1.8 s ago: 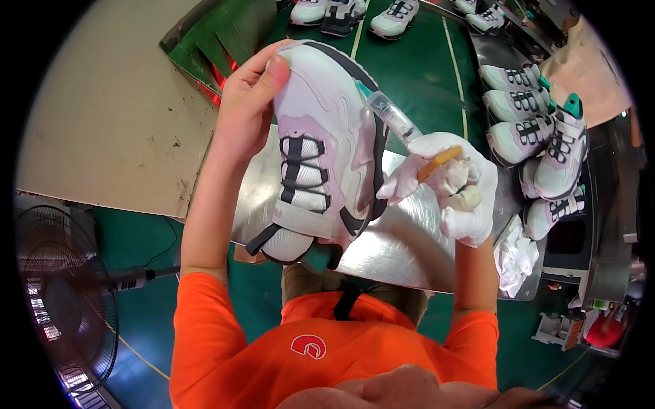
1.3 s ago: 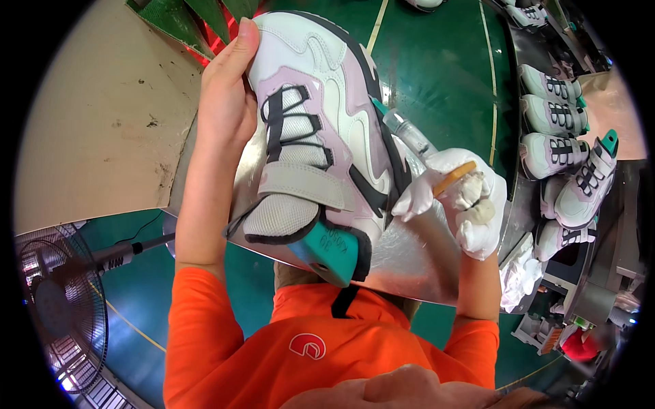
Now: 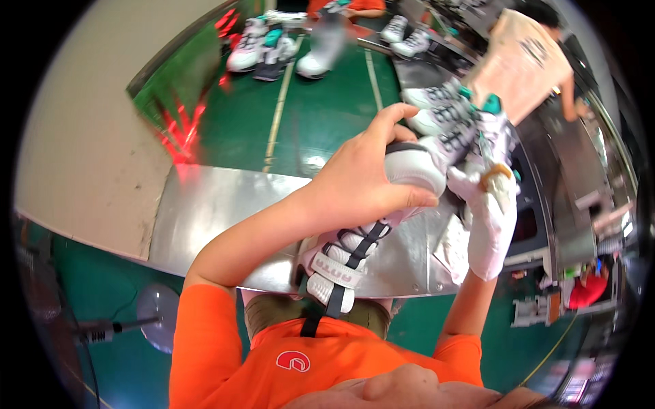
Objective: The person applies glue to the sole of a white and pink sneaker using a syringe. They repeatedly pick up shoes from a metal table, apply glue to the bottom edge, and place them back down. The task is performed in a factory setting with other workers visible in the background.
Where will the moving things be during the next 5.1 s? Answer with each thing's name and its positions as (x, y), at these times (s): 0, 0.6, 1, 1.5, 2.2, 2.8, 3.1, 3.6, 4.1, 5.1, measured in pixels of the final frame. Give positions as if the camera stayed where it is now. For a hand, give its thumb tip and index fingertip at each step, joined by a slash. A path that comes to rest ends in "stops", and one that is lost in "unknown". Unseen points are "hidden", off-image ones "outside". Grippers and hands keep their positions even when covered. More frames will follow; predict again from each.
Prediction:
glue syringe with green tip: (487, 158) (482, 179) (519, 195) (507, 206) (436, 265) (438, 273) (438, 276) (439, 281) (440, 276) (447, 271)
white and pink sneaker: (366, 225) (391, 267) (395, 246) (389, 235) (355, 72) (384, 81) stops
left hand: (422, 200)/(411, 112) (447, 250)/(463, 175) (444, 232)/(455, 163) (446, 234)/(466, 177) (311, 42)/(306, 49) (338, 88)/(332, 96) (309, 68)/(291, 60) (357, 88)/(342, 77) (358, 115)/(360, 101) (440, 248)/(440, 243)
right hand: (478, 191)/(483, 169) (455, 198)/(473, 174) (484, 219)/(510, 190) (460, 241)/(500, 211) (416, 276)/(435, 267) (425, 261)/(425, 262) (435, 274)/(432, 275) (432, 286)/(427, 287) (417, 286)/(431, 278) (453, 295)/(445, 281)

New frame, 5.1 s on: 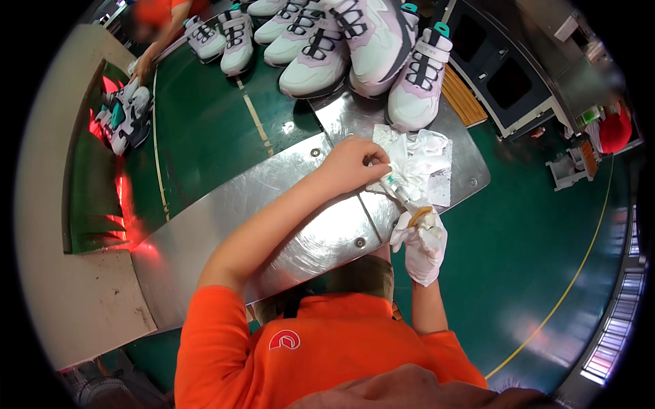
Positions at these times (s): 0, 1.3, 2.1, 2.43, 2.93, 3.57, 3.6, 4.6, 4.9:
glue syringe with green tip: (404, 196) (441, 211) (391, 185) (388, 176) (353, 197) (255, 223) (256, 223) (252, 226) (253, 229)
white and pink sneaker: (370, 36) (370, 36) (349, 43) (232, 205) (243, 261) stops
left hand: (385, 171)/(383, 164) (270, 39)/(265, 51) (296, 25)/(335, 6) (186, 234)/(190, 200) (214, 293)/(212, 285) (212, 286)/(207, 281) stops
right hand: (424, 227)/(411, 208) (387, 244)/(395, 231) (358, 209)/(376, 187) (366, 208)/(383, 178) (344, 241)/(348, 203) (308, 247)/(274, 222) (309, 246)/(275, 221) (292, 247)/(273, 227) (272, 252)/(287, 227)

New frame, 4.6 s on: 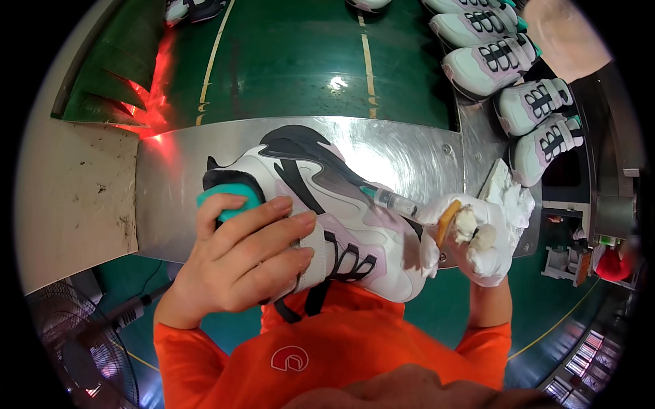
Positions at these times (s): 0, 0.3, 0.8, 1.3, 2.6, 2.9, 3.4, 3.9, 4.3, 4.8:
glue syringe with green tip: (399, 204) (406, 212) (417, 227) (445, 231) (454, 256) (451, 263) (455, 270) (462, 274) (447, 275) (423, 253)
white and pink sneaker: (325, 218) (328, 221) (330, 227) (330, 227) (341, 234) (345, 233) (347, 233) (348, 230) (352, 228) (380, 200)
left hand: (290, 257)/(297, 253) (287, 254)/(296, 253) (295, 256)/(303, 244) (287, 259)/(302, 253) (306, 290)/(303, 280) (306, 287)/(307, 280) (306, 287)/(309, 279) (307, 290)/(306, 273) (306, 283)/(313, 262) (326, 221)/(334, 162)
right hand: (462, 264)/(419, 219) (465, 270)/(430, 224) (469, 291)/(438, 238) (494, 288)/(460, 244) (486, 304)/(459, 267) (481, 313)/(453, 273) (484, 324)/(454, 277) (479, 329)/(459, 281) (420, 336)/(440, 292) (387, 315)/(409, 284)

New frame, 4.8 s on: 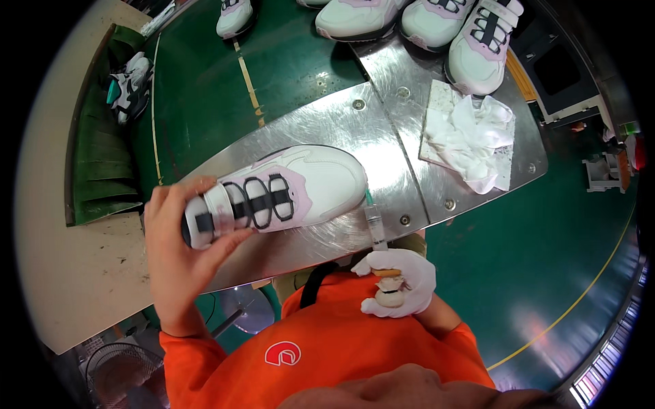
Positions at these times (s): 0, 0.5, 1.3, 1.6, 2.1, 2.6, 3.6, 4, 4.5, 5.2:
glue syringe with green tip: (376, 225) (371, 228) (246, 210) (91, 225) (103, 192) (107, 119) outside outside (450, 148) (459, 154)
white and pink sneaker: (278, 194) (291, 184) (152, 252) (133, 256) (141, 225) (144, 214) (253, 235) (242, 211) (195, 154) (203, 20)
left hand: (236, 231)/(207, 186) (274, 215)/(301, 142) (151, 219)/(169, 135) (88, 225)/(101, 157) (91, 205)/(102, 164) (99, 179)/(102, 146) (288, 167)/(201, 13) (259, 130)/outside (149, 107)/(155, 102) (190, 47)/(203, 49)
right hand: (357, 303)/(364, 264) (352, 297)/(360, 263) (356, 347)/(280, 296) (182, 344)/(115, 234) (140, 246)/(122, 195) (117, 168)/(125, 121) (233, 67)/outside (276, 131)/outside (423, 183)/(440, 159) (424, 191)/(446, 168)

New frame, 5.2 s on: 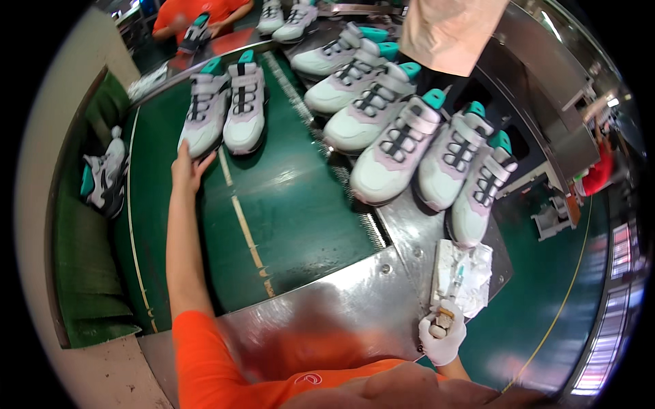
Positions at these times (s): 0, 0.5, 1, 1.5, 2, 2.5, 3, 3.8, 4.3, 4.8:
glue syringe with green tip: (452, 290) (441, 293) (437, 281) (461, 292) (442, 300) (316, 350) (303, 347) (308, 353) (330, 358) (364, 354)
white and pink sneaker: (481, 194) (481, 194) (523, 182) (318, 376) (287, 386) (278, 380) (273, 381) (275, 380) (279, 382) (286, 381)
left hand: (186, 140)/(197, 144) (452, 173)/(480, 177) (506, 138)/(525, 138) (273, 385)/(297, 376) outside/(272, 408) outside/(266, 407) (269, 408)/(271, 408) outside/(269, 408) stops
right hand: (425, 320)/(443, 303) (416, 323)/(432, 299) (420, 313)/(427, 292) (441, 323)/(453, 296) (433, 325)/(436, 300) (392, 375)/(342, 344) (373, 372)/(328, 337) (363, 372)/(336, 346) (381, 386)/(372, 348) (415, 375)/(395, 351)

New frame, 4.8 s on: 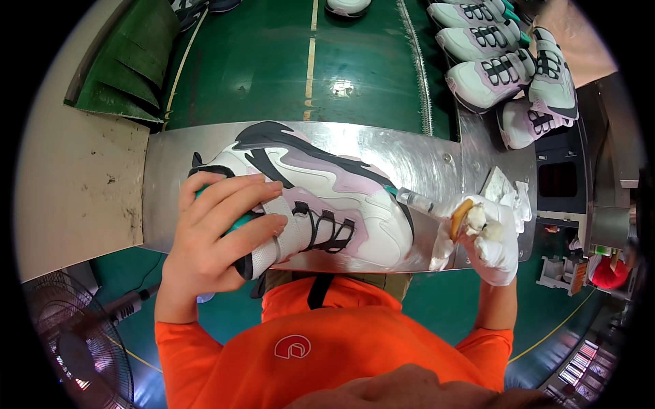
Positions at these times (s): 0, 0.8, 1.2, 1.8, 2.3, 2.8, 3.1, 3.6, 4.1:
glue syringe with green tip: (420, 202) (431, 229) (427, 240) (426, 251) (431, 257) (429, 259) (420, 254) (405, 239) (394, 243)
white and pink sneaker: (312, 204) (314, 225) (312, 230) (311, 227) (313, 228) (314, 226) (321, 217) (343, 189) (348, 186)
left hand: (270, 246)/(276, 219) (282, 284)/(270, 266) (285, 288)/(274, 277) (280, 288)/(269, 277) (281, 285)/(273, 277) (288, 286)/(274, 275) (283, 280)/(276, 260) (290, 217)/(282, 156) (396, 195)/(402, 167)
right hand: (470, 244)/(444, 222) (477, 277)/(437, 241) (468, 290)/(434, 250) (463, 309)/(430, 264) (465, 313)/(436, 265) (436, 315)/(431, 273) (412, 320)/(418, 277) (372, 305)/(395, 268) (362, 302)/(383, 270)

